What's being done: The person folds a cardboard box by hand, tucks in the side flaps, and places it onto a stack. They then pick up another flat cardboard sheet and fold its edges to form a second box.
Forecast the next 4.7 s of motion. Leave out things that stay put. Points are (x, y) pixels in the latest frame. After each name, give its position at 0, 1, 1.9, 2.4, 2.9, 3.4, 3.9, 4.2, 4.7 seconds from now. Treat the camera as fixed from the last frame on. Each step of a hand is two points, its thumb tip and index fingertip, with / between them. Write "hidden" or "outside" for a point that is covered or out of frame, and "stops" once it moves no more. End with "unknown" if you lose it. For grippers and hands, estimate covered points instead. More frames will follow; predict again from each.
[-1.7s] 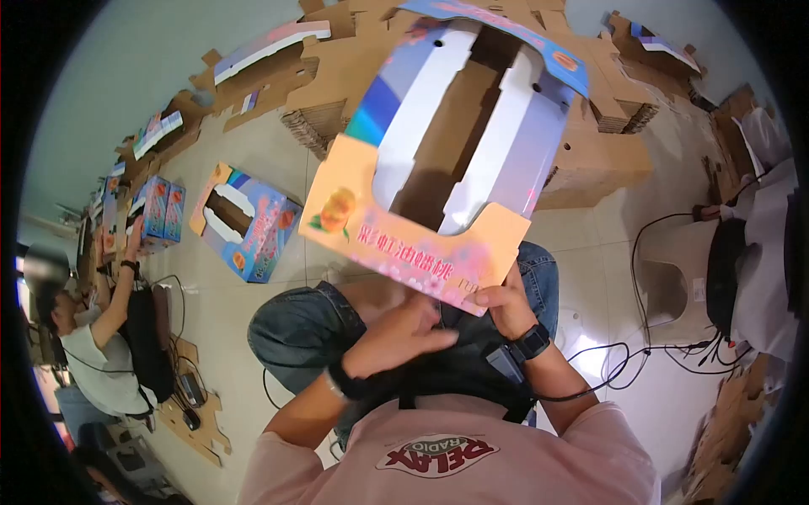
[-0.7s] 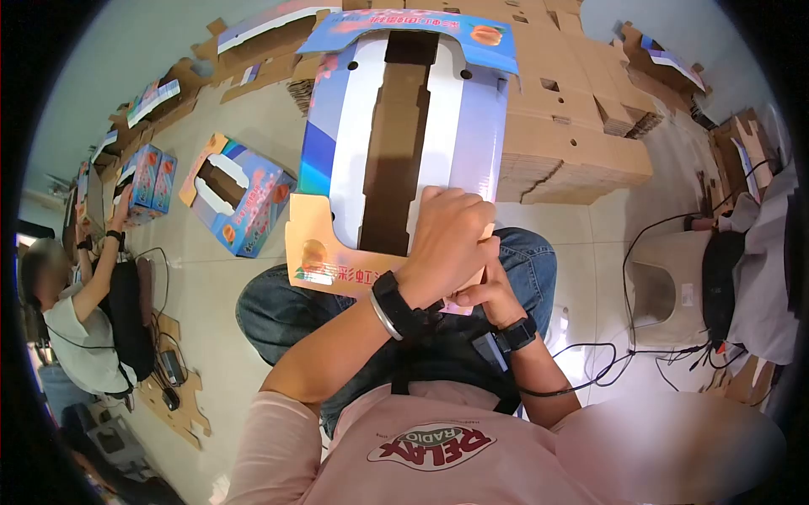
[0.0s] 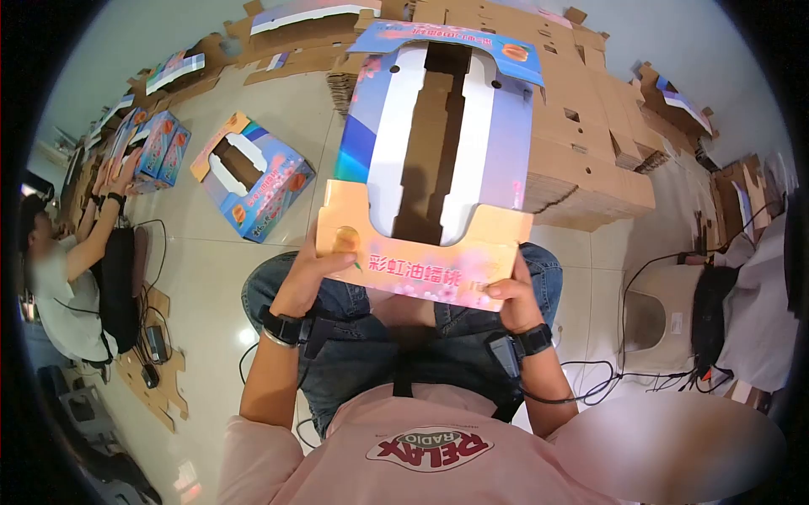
printed peach carton with brown cardboard inside: (436, 164) (473, 172) (467, 171) (483, 182) (498, 169) (492, 200) (469, 195) stops
left hand: (353, 253)/(337, 207) (444, 310)/(420, 249) (430, 302)/(415, 249) (471, 318)/(443, 260) (480, 342)/(435, 260) (376, 175)/(357, 134) (335, 132)/(327, 119) (348, 160)/(365, 158) (350, 190)/(368, 190)
right hand: (495, 289)/(492, 233) (398, 256)/(416, 230) (427, 298)/(444, 291) (488, 324)/(475, 291) (577, 303)/(565, 271) (595, 317)/(580, 290) (593, 317)/(578, 289) (594, 318)/(580, 290) (599, 309)/(585, 287)

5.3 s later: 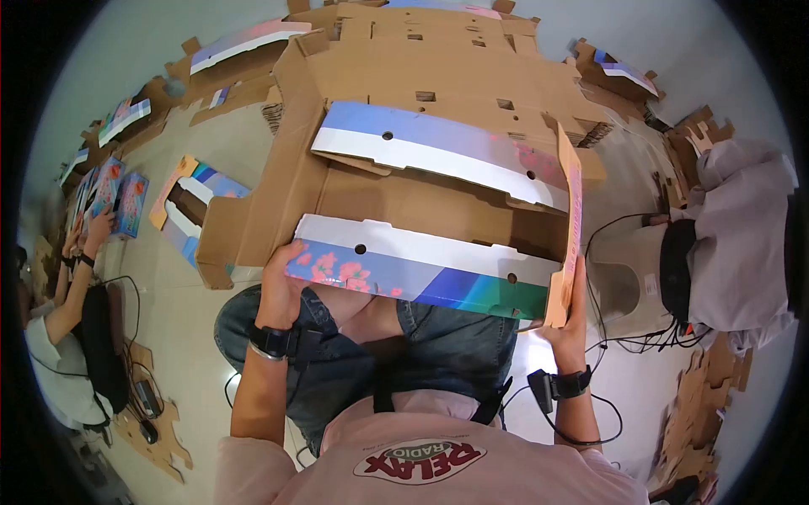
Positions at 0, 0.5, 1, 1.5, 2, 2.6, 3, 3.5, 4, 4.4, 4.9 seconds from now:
printed peach carton with brown cardboard inside: (423, 212) (441, 200) (438, 198) (422, 202) (397, 184) (402, 197) (410, 191) (421, 194) (422, 196) (434, 207) (437, 213)
left hand: (295, 241)/(308, 240) (296, 254)/(309, 248) (295, 255)/(308, 252) (293, 265)/(307, 260) (291, 274)/(307, 268) (313, 296)/(325, 292) (312, 292)/(325, 288) (314, 288)/(328, 285) (313, 285)/(326, 280) (293, 284)/(313, 272) (288, 285)/(306, 273)
right hand: (532, 318)/(579, 258) (608, 284)/(591, 270) (588, 283)/(574, 277) (570, 294)/(558, 306) (626, 279)/(601, 269) (446, 133)/(455, 99) (434, 140)/(452, 101) (496, 145)/(514, 119) (529, 210)/(518, 195) (590, 295)/(585, 306) (577, 286)/(559, 282)

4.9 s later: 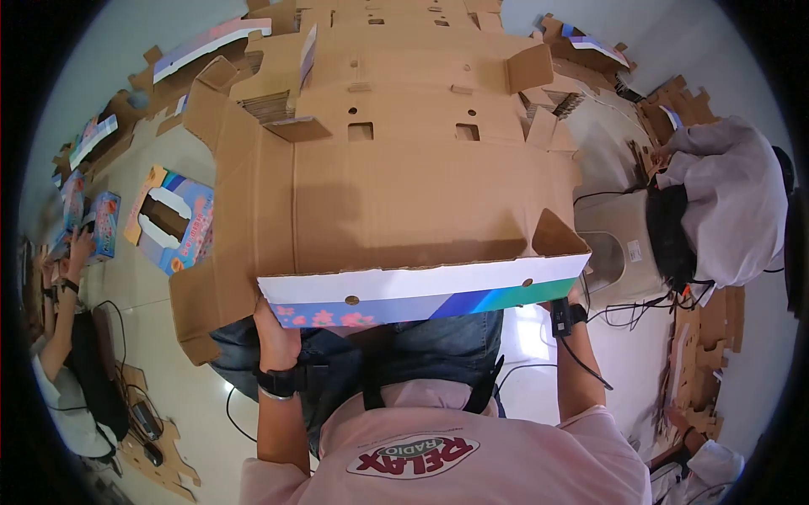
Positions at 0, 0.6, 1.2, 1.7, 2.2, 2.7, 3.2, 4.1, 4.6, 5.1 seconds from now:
printed peach carton with brown cardboard inside: (411, 196) (409, 179) (399, 194) (399, 191) (398, 192) (400, 178) (414, 83) (405, 50) (402, 52) (399, 56)
left hand: (265, 285)/(281, 271) (256, 273)/(273, 260) (260, 290)/(275, 275) (277, 304)/(273, 276) (328, 343)/(329, 312) (331, 320)/(295, 260) (294, 174)/(246, 93) (353, 150)/(326, 114) (351, 164)/(322, 105) (352, 165)/(319, 108)
right hand: (561, 259)/(543, 256) (606, 251)/(592, 246) (609, 266)/(588, 256) (637, 265)/(649, 247) (564, 291)/(570, 287) (555, 292)/(563, 240) (633, 196)/(639, 139) (502, 135)/(509, 119) (485, 113)/(501, 96) (381, 117)/(389, 95)

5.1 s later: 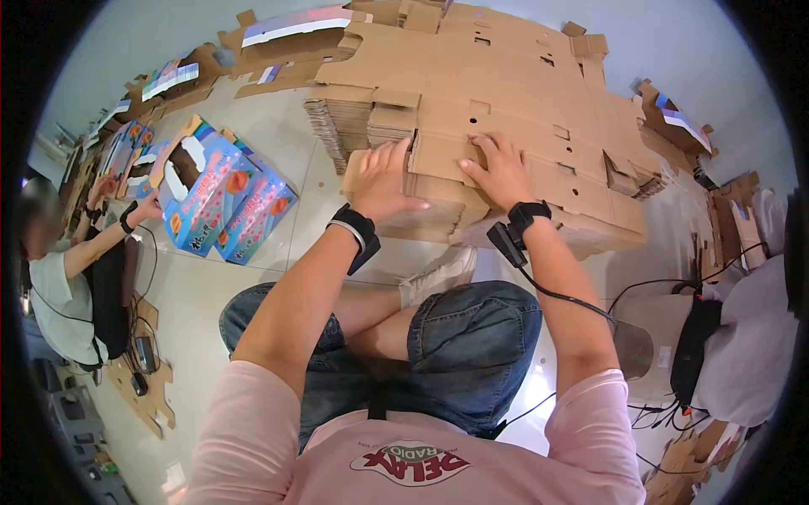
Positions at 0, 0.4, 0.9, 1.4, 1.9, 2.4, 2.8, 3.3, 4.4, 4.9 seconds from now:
blue and orange printed peach carton: (202, 183) (202, 183) (202, 183) (202, 183) (202, 183) (202, 183) (207, 179) (217, 165) (431, 25) (469, 17)
left hand: (422, 206)/(403, 137) (427, 211)/(413, 139) (428, 200)/(431, 158) (432, 205)/(429, 156) (431, 204)/(429, 156) (420, 206)/(418, 153) (239, 214)/(218, 183) (231, 224)/(208, 186) (385, 73)/(395, 36) (412, 69)/(436, 31)
right hand: (464, 167)/(478, 144) (467, 177)/(482, 161) (529, 188)/(545, 168) (560, 199)/(570, 190) (595, 186)/(614, 175) (518, 174)/(538, 149) stops

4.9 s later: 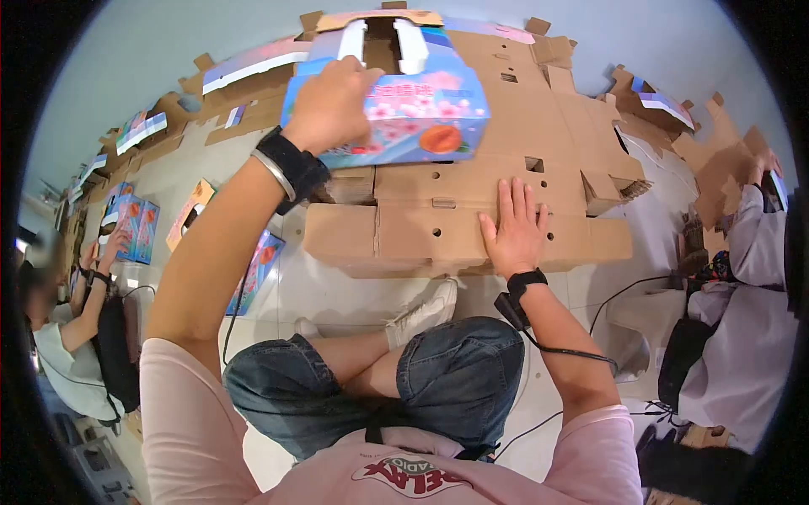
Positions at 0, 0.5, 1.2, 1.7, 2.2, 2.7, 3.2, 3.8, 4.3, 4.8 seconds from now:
blue and orange printed peach carton: (389, 88) (510, 140) (515, 147) (524, 159) (515, 155) (525, 99) (561, 84) (576, 132) (592, 94) (574, 135)
left hand: (356, 127)/(376, 77) (489, 202)/(511, 136) (392, 258)/(367, 175) unknown
right hand: (485, 215)/(507, 182) (485, 217)/(502, 202) (483, 223)/(496, 209) (592, 232)/(566, 243) (571, 203)/(557, 203) (562, 126)/(553, 125) (610, 118)/(593, 125) (616, 180)/(599, 176) (624, 136)/(603, 133) (598, 156)/(573, 153)

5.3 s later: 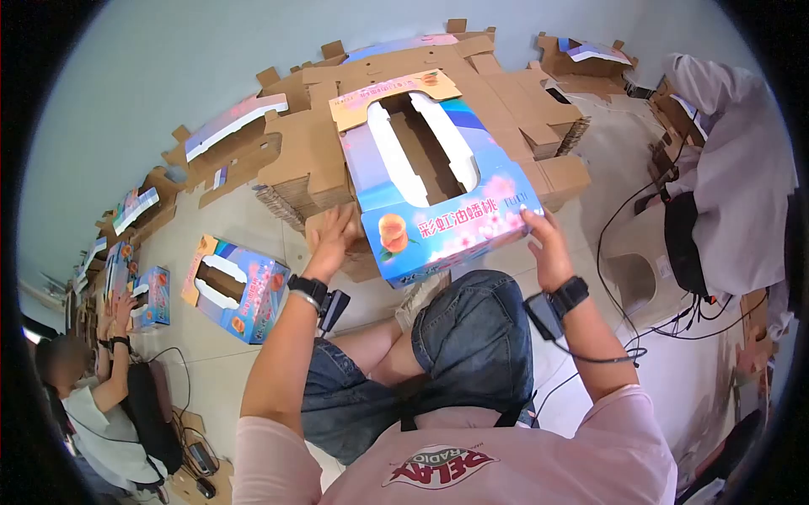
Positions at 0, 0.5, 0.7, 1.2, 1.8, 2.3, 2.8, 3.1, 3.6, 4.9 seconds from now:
blue and orange printed peach carton: (432, 174) (422, 206) (419, 214) (414, 212) (417, 213) (397, 213) (398, 197) (400, 192) (394, 200) (372, 238)
left hand: (360, 228)/(348, 207) (344, 287)/(358, 271) (354, 298)/(357, 275) (367, 316)/(358, 287) (482, 312)/(480, 259) (501, 309)/(467, 297) (490, 309)/(470, 310) (493, 313)/(464, 310) (486, 304)/(464, 309) (471, 317)/(438, 324)
right hand: (531, 212)/(527, 209) (509, 282)/(505, 256) (505, 289)/(501, 263) (495, 296)/(492, 257) (474, 336)/(501, 271) (468, 347)/(491, 275) (462, 350)/(492, 278) (459, 347)/(489, 279) (458, 349)/(482, 280) (453, 362)/(470, 295)

